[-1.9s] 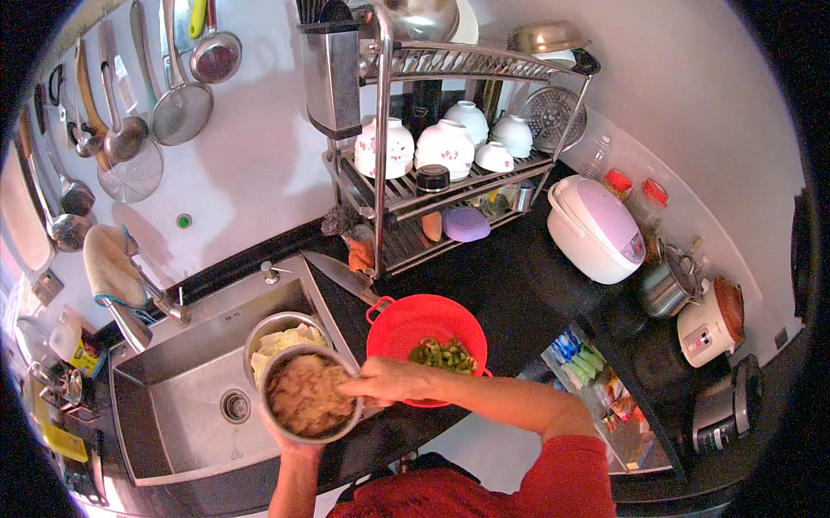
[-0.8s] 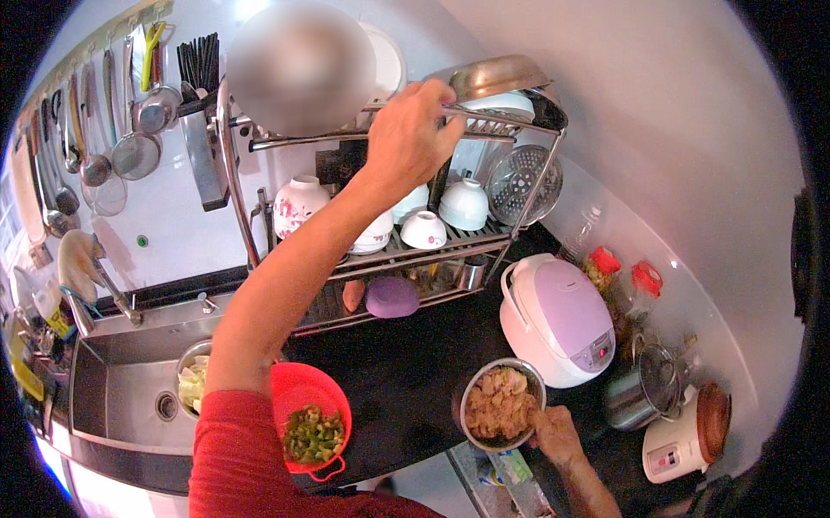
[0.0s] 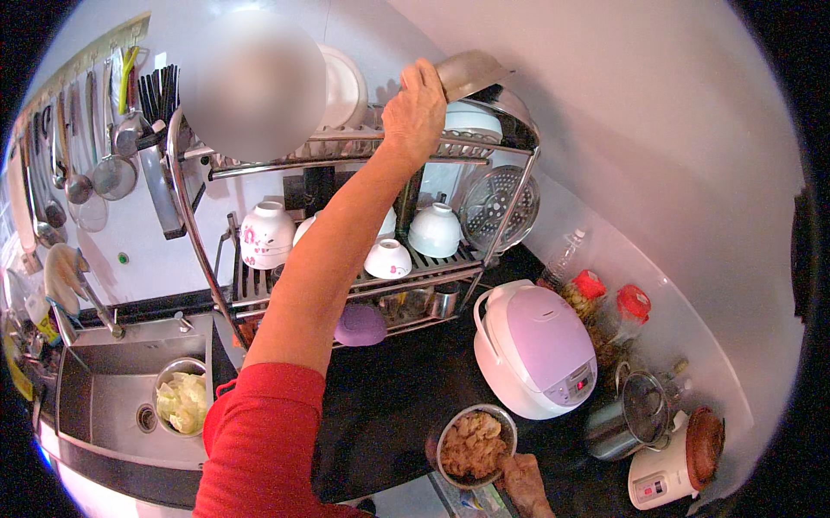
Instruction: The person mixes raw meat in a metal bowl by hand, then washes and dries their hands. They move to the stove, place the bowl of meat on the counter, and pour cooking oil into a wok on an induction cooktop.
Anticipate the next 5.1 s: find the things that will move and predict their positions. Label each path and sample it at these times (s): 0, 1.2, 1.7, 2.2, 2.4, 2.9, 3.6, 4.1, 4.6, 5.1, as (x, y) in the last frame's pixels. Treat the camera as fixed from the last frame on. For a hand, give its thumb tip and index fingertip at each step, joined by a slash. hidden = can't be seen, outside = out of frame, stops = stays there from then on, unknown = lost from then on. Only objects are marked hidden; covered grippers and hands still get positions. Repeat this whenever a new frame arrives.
small steel pot: (472, 445) (157, 451) (101, 432) (47, 416) hidden hidden hidden hidden hidden hidden
large steel mixing bowl: (464, 75) (122, 469) (64, 438) (60, 431) hidden hidden hidden hidden hidden hidden
raw marinated meat: (473, 445) (171, 444) (111, 431) (53, 419) hidden hidden hidden hidden hidden hidden
left hand: (427, 96)/(424, 74) (115, 493)/(121, 492) unknown
right hand: (490, 474)/(498, 477) (174, 456)/(185, 473) (112, 434)/(117, 444) (50, 411)/(59, 419) unknown

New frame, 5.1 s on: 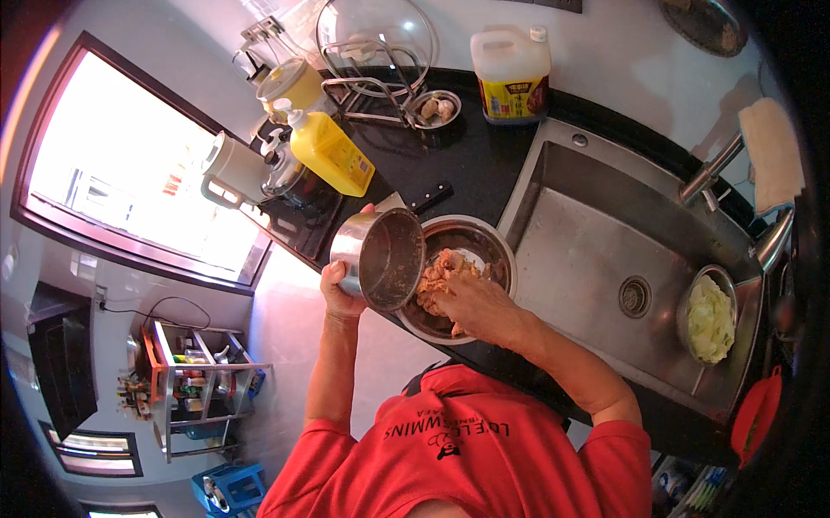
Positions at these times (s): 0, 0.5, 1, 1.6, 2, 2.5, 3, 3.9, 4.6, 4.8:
small steel pot: (379, 258) (408, 263) (393, 265) (395, 259) (390, 260) (397, 273) (396, 274) (503, 204) (584, 255) (572, 253)
raw marinated meat: (444, 281) (461, 280) stops
left hand: (341, 264)/(370, 214) (381, 277)/(400, 214) (364, 271)/(389, 215) (360, 264)/(390, 214) (344, 252)/(368, 232) (365, 245)/(398, 225) (337, 254)/(404, 220) (480, 184)/(499, 167) (397, 279)/(390, 266) (408, 277)/(402, 256)
right hand: (447, 308)/(445, 295) (409, 304)/(402, 292) (423, 274)/(418, 255) (419, 296)/(412, 301) (394, 254)/(384, 228) (382, 302)/(353, 279) (402, 303)/(402, 295) (502, 265)/(515, 263) (573, 278)/(580, 275) (569, 241)/(573, 239)

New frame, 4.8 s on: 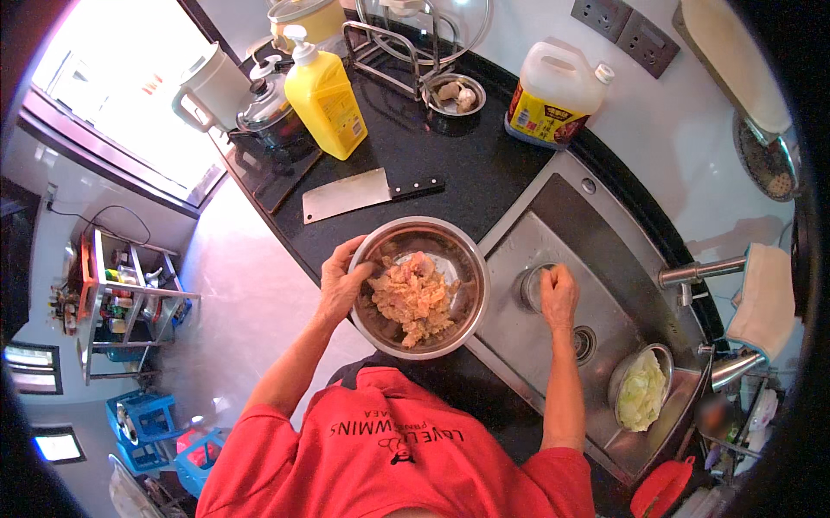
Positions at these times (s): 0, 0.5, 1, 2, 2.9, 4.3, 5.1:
large steel mixing bowl: (419, 287) (403, 267) (406, 261) (400, 260) (406, 264) (416, 278) (410, 284)
raw marinated meat: (414, 297) (363, 288) (383, 271) (368, 277) (389, 286) (398, 282) (367, 307)
left hand: (369, 265)/(369, 239) (353, 254)/(358, 227) (358, 251)/(363, 226) (360, 230)/(368, 216) (368, 233)/(374, 220) (375, 248)/(380, 237) (377, 246)/(382, 234)
right hand: (541, 277)/(545, 276) (374, 286)/(377, 277) (384, 225)/(390, 225) (371, 288)/(369, 277) (387, 311)/(388, 301) (404, 248)/(421, 250) (383, 319)/(382, 311)

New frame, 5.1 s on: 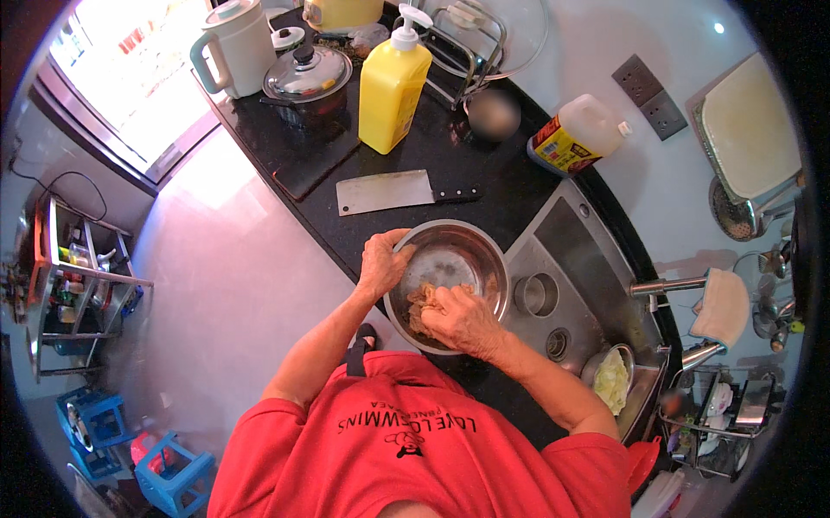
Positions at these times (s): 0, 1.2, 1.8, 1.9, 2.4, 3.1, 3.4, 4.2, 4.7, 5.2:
large steel mixing bowl: (446, 286) (456, 275) (446, 275) (445, 277) (453, 274) (452, 271) (457, 275) (446, 277) stops
raw marinated meat: (428, 308) (437, 285) (441, 298) (438, 304) (444, 287) (451, 266) (455, 279) (439, 283) (433, 296) (432, 280)
left hand: (414, 247)/(415, 235) (417, 240)/(418, 228) (413, 235)/(416, 223) (415, 236)/(417, 224) (418, 233)/(421, 221) (420, 230)/(419, 215) (409, 261)/(396, 239) (405, 240)/(407, 226) stops
right hand: (431, 319)/(433, 312) (436, 259)/(439, 253) (426, 311)/(424, 300) (438, 320)/(437, 310) (440, 240)/(448, 244) (451, 233)/(454, 237) (460, 259)/(461, 249) (449, 253)/(455, 235) (436, 315)/(446, 309) (434, 235)/(440, 231)

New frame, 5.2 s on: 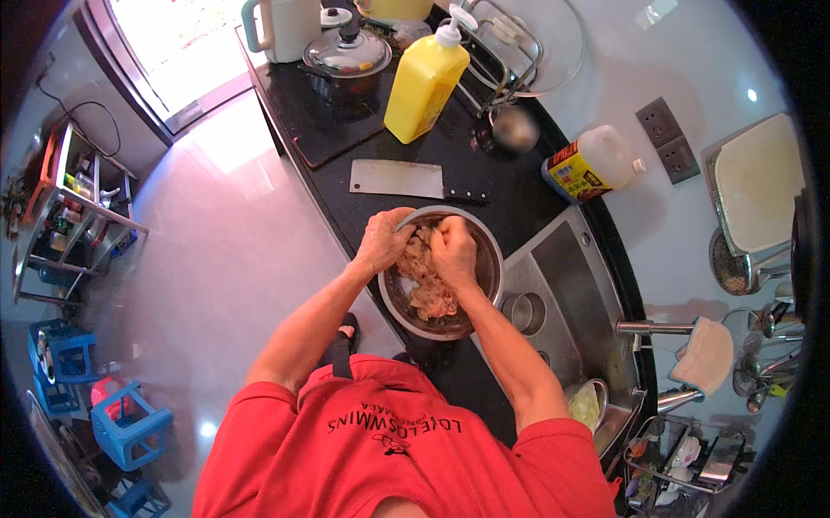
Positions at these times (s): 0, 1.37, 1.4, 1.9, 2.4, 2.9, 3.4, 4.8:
raw marinated meat: (425, 275) (440, 251) (439, 259) (419, 260) (424, 268) (415, 266) (416, 287) (450, 278)
right hand: (436, 230)/(442, 228) (437, 278)/(437, 255) (437, 290)/(437, 267) (415, 259)/(417, 246) (424, 292)/(448, 261) (421, 254)/(430, 243) (422, 293)/(423, 279) (466, 245)/(467, 241)

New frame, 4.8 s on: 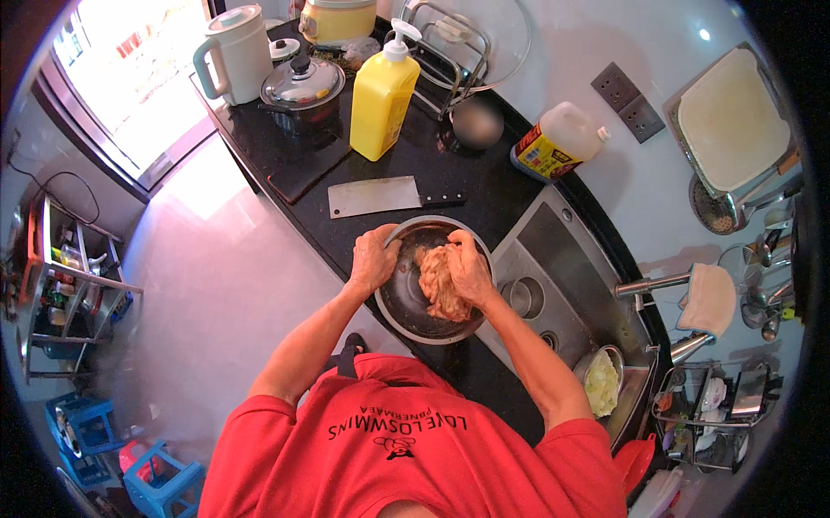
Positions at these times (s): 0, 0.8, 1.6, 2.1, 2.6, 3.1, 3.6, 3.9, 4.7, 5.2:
raw marinated meat: (442, 281) (427, 296) (451, 273) (448, 274) (456, 267) (447, 276) (449, 275) (440, 278) (439, 282) (431, 284)
left hand: (399, 240)/(400, 229) (399, 244)/(399, 234) (402, 243)/(402, 230) (405, 243)/(405, 231) (406, 243)/(405, 232) (406, 243)/(404, 232) (402, 242)/(396, 228) (395, 255)/(390, 238) stops
right hand: (451, 247)/(452, 243) (461, 294)/(457, 272) (456, 269)/(455, 251) (458, 272)/(455, 260) (468, 265)/(469, 256) (472, 270)/(461, 251) (475, 259)/(474, 244) (473, 280)/(469, 261) (471, 280)/(468, 268) (466, 289)/(452, 279)

